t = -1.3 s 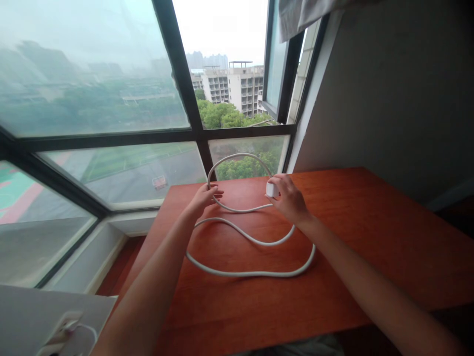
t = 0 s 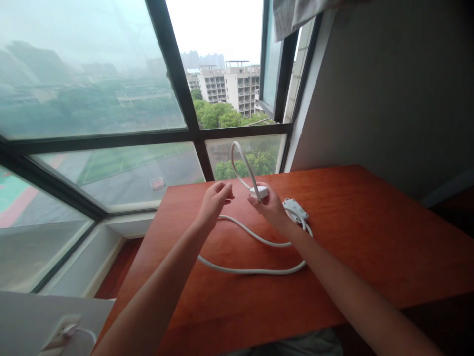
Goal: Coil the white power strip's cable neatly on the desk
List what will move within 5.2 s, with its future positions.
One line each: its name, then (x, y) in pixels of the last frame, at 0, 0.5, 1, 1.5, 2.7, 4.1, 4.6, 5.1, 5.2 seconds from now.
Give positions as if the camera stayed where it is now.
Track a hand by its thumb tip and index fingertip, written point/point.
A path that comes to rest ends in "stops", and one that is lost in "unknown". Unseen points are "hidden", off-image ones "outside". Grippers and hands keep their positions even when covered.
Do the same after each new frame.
white power strip with cable: (258, 218) (259, 218) (260, 218) (260, 216) (260, 215) (267, 229) (263, 226) stops
left hand: (234, 182)/(232, 191) (251, 191)/(254, 190) (248, 183)/(249, 193) (244, 182)/(248, 184) (230, 170)/(233, 175) (259, 236)/(262, 215) (247, 200)/(230, 185) (239, 191)/(239, 196) (238, 192)/(240, 196)
right hand: (250, 199)/(255, 188) (247, 209)/(254, 183) (255, 207)/(251, 196) (252, 202)/(257, 198) (283, 210)/(282, 206) (277, 194)/(272, 197) (281, 184)/(274, 182) (278, 182)/(270, 190) (279, 181)/(273, 190)

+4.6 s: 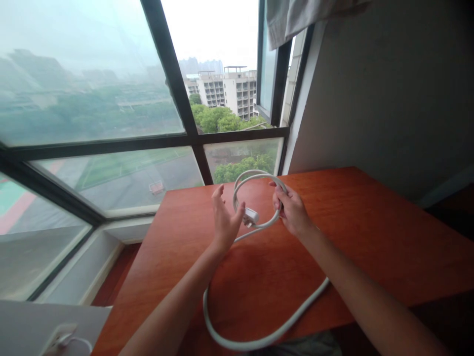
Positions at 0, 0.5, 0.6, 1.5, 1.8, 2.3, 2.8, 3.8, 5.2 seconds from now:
white power strip with cable: (261, 229) (261, 231) (261, 230) (262, 227) (262, 228) (261, 230) (262, 233) (268, 219) hidden
left hand: (244, 203)/(227, 189) (236, 195)/(237, 199) (235, 195)/(237, 199) (233, 197)/(235, 204) (245, 207)/(245, 210) (242, 192)/(240, 195) (239, 190)/(236, 195) (222, 198)/(222, 206) (258, 209)/(268, 199)
right hand: (277, 188)/(271, 186) (274, 185)/(267, 193) (275, 185)/(270, 193) (269, 186)/(266, 190) (274, 183)/(273, 190) (270, 183)/(268, 188) (270, 184)/(265, 188) (260, 197)/(271, 188) unknown

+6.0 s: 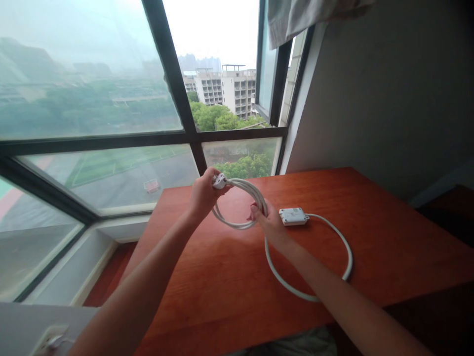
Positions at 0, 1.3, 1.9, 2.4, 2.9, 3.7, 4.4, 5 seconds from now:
white power strip with cable: (270, 218) (267, 217) (257, 204) (258, 204) (258, 203) (255, 199) (237, 189) (235, 182)
left hand: (232, 185)/(222, 180) (226, 204)/(219, 211) (207, 187)/(201, 193) (198, 171)/(196, 185) (194, 170)/(200, 182) (202, 172)/(212, 180) (165, 144)/(180, 159) (201, 148)/(207, 162)
right hand: (252, 206)/(253, 207) (258, 196)/(257, 201) (257, 203)/(256, 201) (256, 162)/(262, 164) (240, 152)/(242, 158) (249, 156)/(242, 161) (225, 127)/(226, 128) (258, 142)/(258, 143)

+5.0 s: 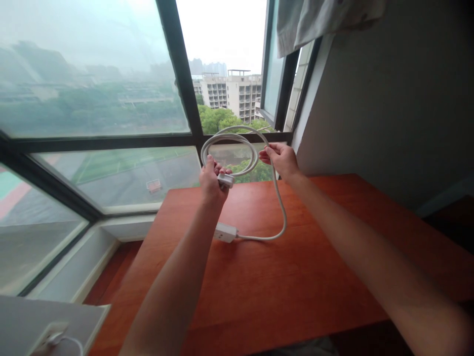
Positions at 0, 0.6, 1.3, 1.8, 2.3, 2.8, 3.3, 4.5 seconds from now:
white power strip with cable: (241, 185) (254, 193) (258, 210) (254, 210) (254, 209) (254, 211) (252, 219) (252, 217)
left hand: (209, 151)/(214, 164) (230, 166)/(231, 179) (241, 188)/(244, 198) (245, 199)/(252, 209) (252, 199)/(259, 205) (258, 205)/(258, 205) (244, 189)/(242, 190) (228, 188)/(230, 188)
right hand: (264, 146)/(264, 148) (281, 165)/(281, 167) (283, 196)/(282, 199) (278, 203)/(272, 204) (270, 205)/(273, 205) (270, 206)/(273, 206) (267, 208)/(269, 209) (280, 203)/(267, 198)

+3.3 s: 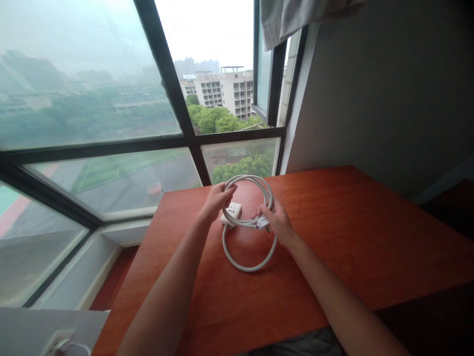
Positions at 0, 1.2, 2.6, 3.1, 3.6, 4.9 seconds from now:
white power strip with cable: (247, 218) (247, 215) (248, 213) (245, 213) (247, 214) (252, 237)
left hand: (238, 188)/(235, 189) (222, 188)/(224, 188) (223, 194)/(223, 194) (224, 197)/(225, 200) (237, 208)/(234, 212) (258, 210)/(271, 196)
right hand: (261, 205)/(263, 207) (274, 200)/(261, 196) (270, 216)/(268, 188) (266, 210)/(265, 200) (267, 200)/(268, 205) (253, 213)/(255, 211)

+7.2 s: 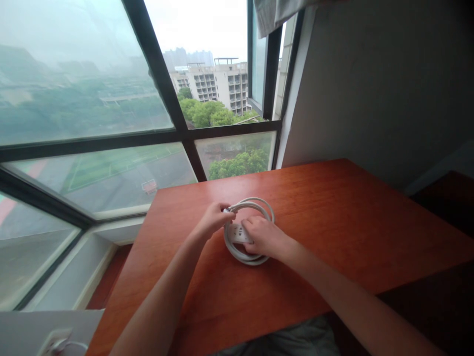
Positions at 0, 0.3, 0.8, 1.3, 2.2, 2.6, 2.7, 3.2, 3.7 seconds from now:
left hand: (235, 217)/(237, 217) (231, 220)/(231, 222) (229, 219)/(230, 218) (232, 212)/(227, 214) (226, 214)/(227, 210) (229, 214)/(229, 213) (229, 217)/(230, 213) (230, 220)/(233, 220) (232, 231)/(230, 208)
right hand: (247, 243)/(243, 230) (250, 246)/(240, 230) (256, 246)/(246, 238) (253, 214)/(255, 206) (258, 211)/(257, 205) (260, 210)/(257, 207) (260, 210)/(257, 207) (259, 210)/(257, 207) (260, 207)/(260, 203)

